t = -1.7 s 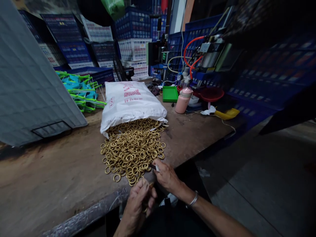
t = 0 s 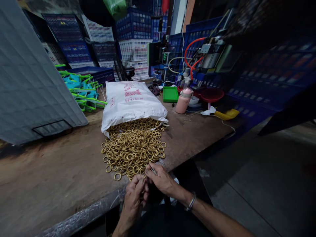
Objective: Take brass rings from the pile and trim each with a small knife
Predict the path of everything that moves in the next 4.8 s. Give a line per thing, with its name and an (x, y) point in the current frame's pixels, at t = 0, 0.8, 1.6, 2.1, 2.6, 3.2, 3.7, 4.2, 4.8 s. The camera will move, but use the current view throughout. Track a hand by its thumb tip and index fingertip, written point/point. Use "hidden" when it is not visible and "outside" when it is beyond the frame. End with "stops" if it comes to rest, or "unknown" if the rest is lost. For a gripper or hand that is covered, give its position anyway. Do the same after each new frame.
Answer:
small knife with white-wrapped handle: (153, 170) (154, 174) (147, 154) (150, 171) (152, 169) (152, 173) (151, 180) (148, 183) (132, 174)
brass ring: (146, 177) (147, 184) hidden hidden hidden hidden hidden hidden hidden
brass ring: hidden hidden hidden (142, 175) (144, 176) (145, 179) (143, 180) (142, 185) hidden
handful of brass rings: hidden hidden (138, 194) hidden hidden hidden hidden hidden (128, 217)
left hand: (144, 178)/(146, 184) (147, 183)/(146, 191) (140, 176)/(144, 181) (142, 172)/(144, 176) (146, 175)/(147, 181) (144, 181)/(146, 188) (141, 180)/(141, 185) (142, 184)/(142, 191) (133, 195)/(136, 198)
right hand: (146, 170)/(147, 176) (159, 180)/(152, 175) (149, 156)/(148, 154) (148, 173)/(146, 174) (146, 169)/(147, 175) (145, 175)/(146, 180) (148, 181)/(147, 185) (152, 186)/(145, 181) (137, 177)/(131, 169)

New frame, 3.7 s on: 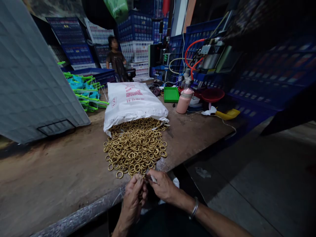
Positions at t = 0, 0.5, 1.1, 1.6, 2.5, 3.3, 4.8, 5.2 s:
small knife with white-wrapped handle: (152, 178) (149, 181) (134, 172) (134, 167) (145, 148) (145, 154) (142, 166) (150, 164)
brass ring: hidden hidden hidden hidden hidden (138, 161) (135, 168) (143, 204)
handful of brass rings: hidden hidden (130, 212) (120, 208) hidden hidden hidden hidden
left hand: (142, 178)/(143, 182) (143, 181)/(143, 188) (135, 191)/(138, 195) (124, 188)/(127, 189) (128, 156)/(130, 154) (137, 163)/(141, 164) (136, 167)/(136, 174) (144, 201)/(142, 210)
right hand: (150, 179)/(148, 182) (154, 184)/(147, 179) (139, 175)/(133, 167) (137, 169)/(134, 164) (139, 148)/(141, 152) (138, 156)/(141, 161) (146, 168)/(141, 166) (153, 166)/(147, 164)

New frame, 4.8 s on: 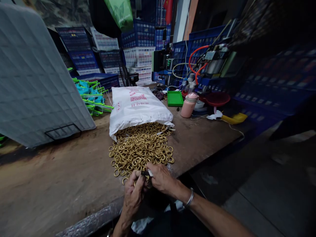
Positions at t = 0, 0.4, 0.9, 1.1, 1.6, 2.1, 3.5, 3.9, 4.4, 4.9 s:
small knife with white-wrapped handle: (149, 172) (157, 170) (148, 176) (146, 178) (156, 169) (156, 175) (150, 186) (155, 171) (148, 170) (149, 174)
brass ring: (143, 175) (152, 213) hidden hidden hidden hidden hidden hidden hidden hidden
brass ring: hidden hidden hidden hidden (150, 173) (147, 178) (145, 187) (143, 189) (140, 196) (138, 201)
left hand: (144, 174)/(144, 181) (153, 210)/(151, 220) (153, 200)/(153, 196) (153, 201)/(154, 195) (150, 199)/(153, 196) (146, 180)/(148, 184) (147, 185)/(147, 190) (145, 191)/(147, 197) (139, 193)/(141, 188) (138, 186)/(139, 182)
right hand: (154, 175)/(148, 173) (160, 172)/(154, 170) (151, 179)/(149, 174) (151, 180)/(147, 174) (153, 170)/(151, 170) (150, 174)/(151, 178) (155, 188)/(149, 185) (160, 174)/(153, 171) (153, 173)/(149, 171) (152, 177)/(147, 173)

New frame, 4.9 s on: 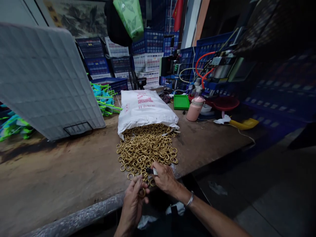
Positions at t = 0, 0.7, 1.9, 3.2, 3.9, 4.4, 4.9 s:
small knife with white-wrapped handle: (153, 171) (156, 174) (159, 189) (155, 184) (159, 182) (164, 179) (163, 179)
brass ring: hidden (150, 180) (153, 191) hidden hidden hidden hidden
left hand: (143, 179)/(143, 176) (149, 180)/(151, 183) (156, 190)/(155, 195) (148, 189)/(150, 198) (152, 189)/(152, 191) (156, 186)/(156, 192) (154, 187)/(156, 192)
right hand: (156, 174)/(151, 170) (149, 174)/(152, 180) (163, 193)/(155, 187) (161, 188)/(153, 175) (160, 183)/(157, 183) (157, 179)/(159, 185) (156, 180)/(158, 187)

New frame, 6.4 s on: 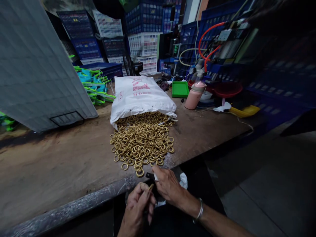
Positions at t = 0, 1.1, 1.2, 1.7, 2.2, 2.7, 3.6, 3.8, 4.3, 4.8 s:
small knife with white-wrapped handle: (154, 176) (150, 159) (150, 160) (149, 160) (147, 166) (149, 157) (140, 148) (144, 156) (146, 159) (148, 159)
brass ring: hidden (141, 164) (140, 166) (143, 163) (142, 166) (144, 174) hidden hidden hidden hidden
left hand: (150, 189)/(151, 197) (134, 168)/(135, 165) (136, 166)/(137, 165) (143, 165)/(145, 171) (142, 163)/(142, 167) (143, 171)/(143, 179) (130, 165)/(133, 167) (130, 161)/(133, 160) (136, 164)/(138, 167) (136, 165)/(138, 170)
right hand: (159, 180)/(152, 175) (142, 160)/(142, 164) (142, 161)/(142, 165) (143, 161)/(147, 166) (151, 168)/(147, 168) (153, 161)/(148, 158) (144, 150)/(139, 147) (144, 158)/(139, 155) (138, 160)/(140, 165) (142, 159)/(143, 164)

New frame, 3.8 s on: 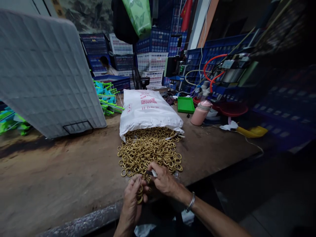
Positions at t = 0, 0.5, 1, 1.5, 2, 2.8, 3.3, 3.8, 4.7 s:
small knife with white-wrapped handle: (153, 173) (155, 177) (157, 176) (152, 181) (149, 156) (156, 163) (156, 172) (155, 175) (153, 179)
brass ring: (147, 178) (147, 181) (149, 183) (150, 188) hidden hidden hidden hidden hidden
brass ring: hidden hidden hidden hidden hidden (149, 166) (149, 178) (151, 179) (149, 182)
handful of brass rings: (140, 196) hidden hidden hidden (140, 204) hidden hidden hidden hidden
left hand: (141, 178)/(142, 176) (147, 182)/(147, 185) (147, 183)/(147, 189) (149, 185)/(148, 191) (142, 184)/(147, 191) (144, 173)/(143, 169) (148, 177)/(150, 179) (150, 178)/(149, 183) (150, 181)/(148, 187)
right hand: (153, 176)/(148, 171) (148, 177)/(150, 183) (152, 177)/(152, 182) (160, 183)/(154, 180) (154, 158)/(149, 153) (151, 163)/(150, 167) (149, 171)/(150, 176) unknown

